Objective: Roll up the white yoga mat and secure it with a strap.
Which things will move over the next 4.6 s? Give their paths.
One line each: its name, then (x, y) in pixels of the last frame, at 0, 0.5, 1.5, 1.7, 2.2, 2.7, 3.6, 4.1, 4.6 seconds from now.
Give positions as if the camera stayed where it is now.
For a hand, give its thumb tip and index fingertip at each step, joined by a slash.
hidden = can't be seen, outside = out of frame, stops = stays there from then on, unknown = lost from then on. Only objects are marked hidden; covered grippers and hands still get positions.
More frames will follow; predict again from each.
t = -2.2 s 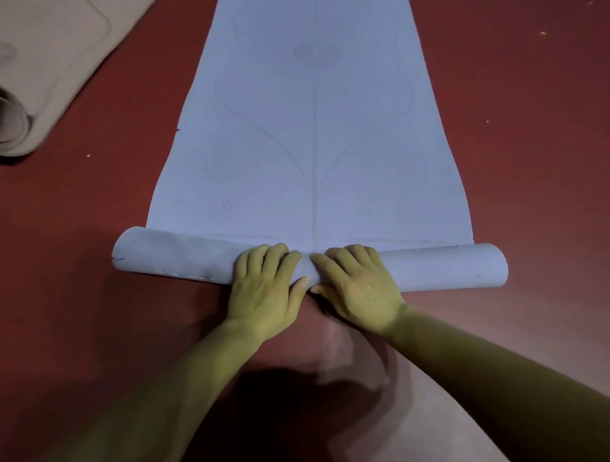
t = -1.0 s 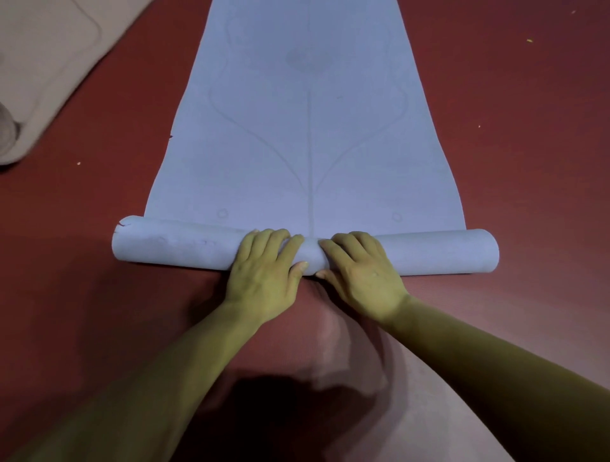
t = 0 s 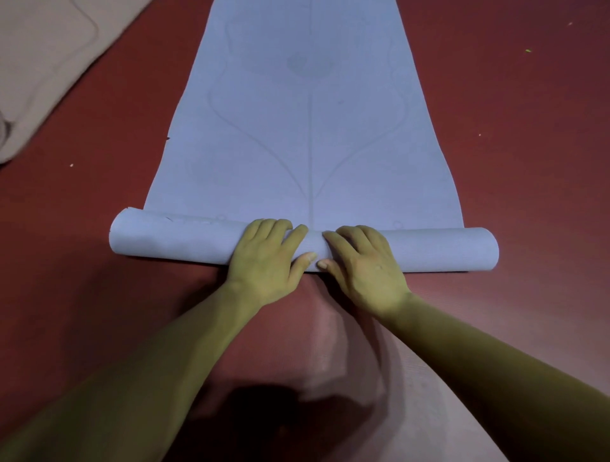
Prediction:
white yoga mat: (305, 148) (305, 146) (297, 135) (297, 121) (311, 124) (323, 114) (303, 108) (310, 97) (310, 87)
left hand: (306, 249)/(294, 227) (311, 231)/(293, 224) (296, 241)/(286, 219) (298, 229)/(288, 211) (298, 218)/(287, 203) (296, 208)/(290, 188) (299, 188)/(293, 175) (300, 183)/(294, 164) (303, 162)/(295, 149)
right hand: (324, 254)/(333, 233) (325, 250)/(335, 225) (320, 245)/(330, 221) (321, 242)/(333, 212) (316, 226)/(329, 203) (314, 214)/(328, 190) (317, 188)/(332, 175) (318, 187)/(328, 166) (317, 175)/(330, 156)

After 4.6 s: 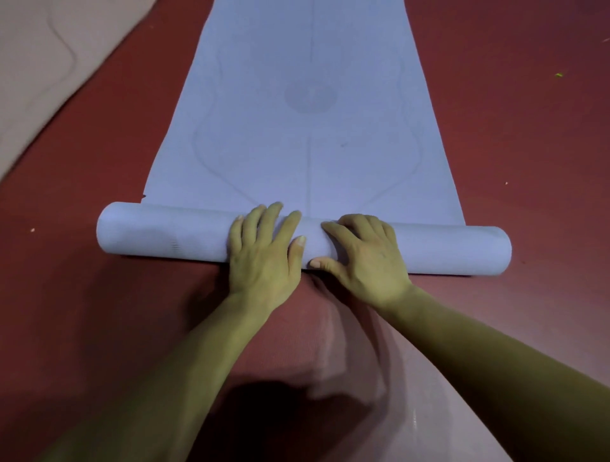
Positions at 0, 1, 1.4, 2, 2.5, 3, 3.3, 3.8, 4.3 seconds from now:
white yoga mat: (306, 149) (298, 136) (292, 124) (291, 85) (298, 86) (300, 81) (303, 78) (305, 74) (307, 71)
left hand: (297, 238)/(289, 217) (303, 229)/(296, 208) (303, 219)/(293, 200) (305, 200)/(296, 187) (306, 193)/(297, 180) (304, 188)/(296, 173) (304, 183)/(295, 171) (302, 173)/(290, 163) (305, 163)/(292, 155)
right hand: (314, 256)/(331, 225) (323, 243)/(337, 214) (325, 228)/(339, 198) (321, 213)/(330, 187) (327, 197)/(334, 175) (324, 185)/(336, 170) (323, 196)/(336, 172) (323, 185)/(338, 161) (323, 175)/(337, 153)

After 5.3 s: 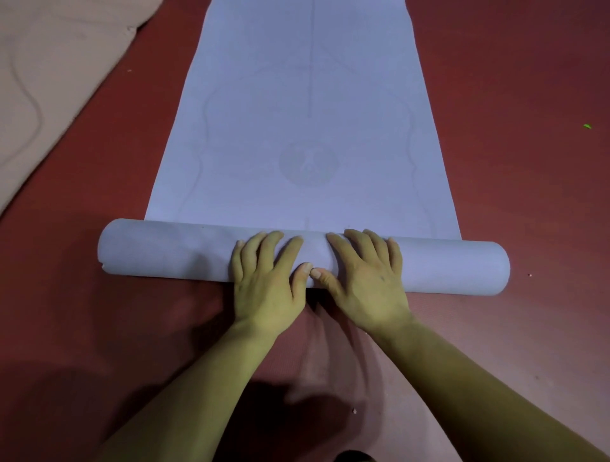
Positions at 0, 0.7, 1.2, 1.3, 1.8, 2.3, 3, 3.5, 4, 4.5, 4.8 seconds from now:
white yoga mat: (305, 157) (305, 148) (308, 142) (309, 140) (315, 127) (317, 112) (322, 97) (318, 83) (318, 76) (318, 71) (318, 67)
left hand: (301, 260)/(290, 239) (298, 249)/(288, 227) (302, 240)/(291, 217) (303, 233)/(290, 212) (300, 230)/(290, 208) (301, 215)/(289, 197) (301, 197)/(298, 174) (301, 176)/(292, 157) (303, 163)/(293, 152) (307, 158)/(296, 146) (312, 158)/(298, 143)
right hand: (317, 266)/(335, 237) (318, 265)/(337, 232) (319, 259)/(339, 222) (323, 256)/(339, 223) (326, 248)/(345, 213) (329, 220)/(343, 194) (329, 196)/(336, 173) (324, 180)/(329, 164) (330, 184)/(333, 161) (329, 173)/(338, 149) (330, 161)/(338, 139)

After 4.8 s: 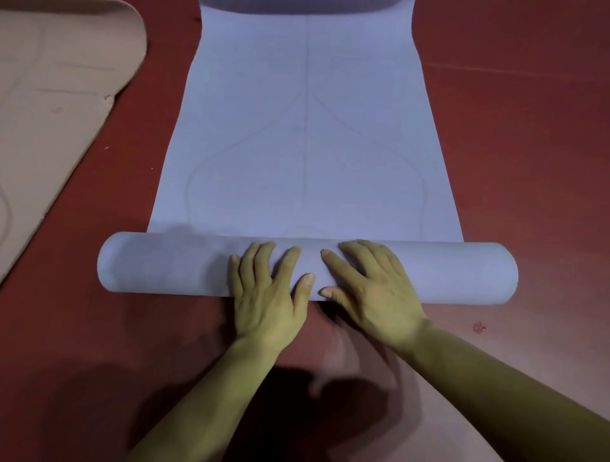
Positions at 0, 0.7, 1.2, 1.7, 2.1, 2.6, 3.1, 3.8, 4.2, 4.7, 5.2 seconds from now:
white yoga mat: (307, 164) (305, 151) (302, 141) (300, 134) (300, 128) (293, 118) (300, 98) (299, 92) (298, 89) (298, 85) (298, 81)
left hand: (304, 273)/(288, 249) (304, 258)/(289, 234) (307, 252)/(293, 223) (289, 223)/(292, 225) (299, 234)/(290, 210) (299, 213)/(284, 194) (301, 204)/(283, 184) (305, 180)/(289, 171) (295, 173)/(285, 160) (296, 162)/(285, 149) (301, 156)/(283, 141)
right hand: (326, 280)/(335, 246) (329, 273)/(342, 234) (328, 255)/(342, 219) (331, 242)/(344, 211) (327, 230)/(342, 202) (324, 218)/(343, 189) (328, 212)/(345, 182) (325, 183)/(344, 160) (322, 187)/(340, 158) (319, 180)/(338, 153) (318, 174)/(339, 145)

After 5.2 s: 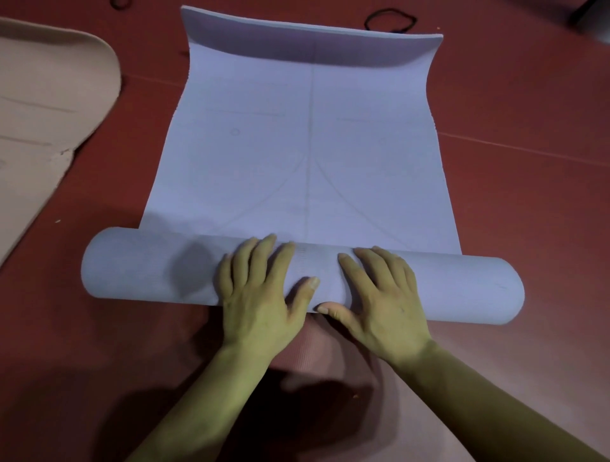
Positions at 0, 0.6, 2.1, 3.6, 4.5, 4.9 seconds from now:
white yoga mat: (305, 179) (305, 170) (310, 151) (318, 117) (320, 105) (320, 99)
left hand: (305, 275)/(282, 249) (299, 273)/(283, 244) (304, 231)/(292, 205) (307, 190)/(292, 168) (311, 169)/(293, 142) (309, 152)/(293, 131)
right hand: (324, 300)/(350, 257) (329, 283)/(351, 246) (338, 250)/(358, 218) (350, 182)/(356, 155) (333, 179)/(344, 149) (335, 168)/(350, 137)

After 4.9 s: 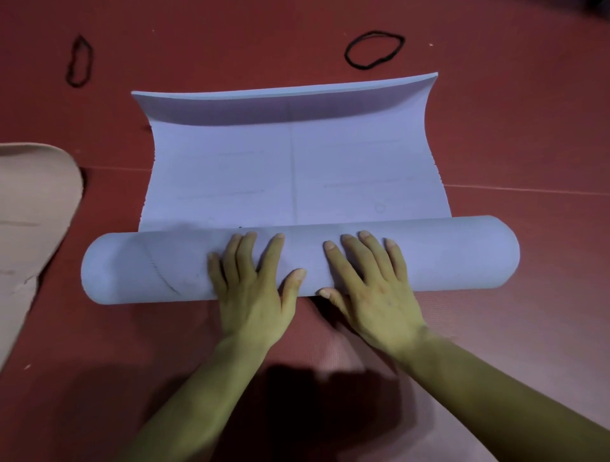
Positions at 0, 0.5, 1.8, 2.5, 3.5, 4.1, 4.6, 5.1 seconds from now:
white yoga mat: (296, 198) (292, 190) (286, 163) (281, 154) (287, 139) (287, 133) stops
left hand: (292, 265)/(270, 237) (289, 256)/(269, 224) (289, 214)/(272, 188) (291, 188)/(274, 165) (287, 173)/(273, 148) (287, 156)/(273, 135) (297, 150)/(283, 126) (296, 142)/(283, 120)
right hand: (326, 281)/(339, 240) (318, 267)/(336, 223) (312, 213)/(337, 177) (316, 200)/(334, 162) (315, 166)/(333, 136) (314, 155)/(336, 125) (313, 151)/(335, 123) (314, 144)/(335, 114)

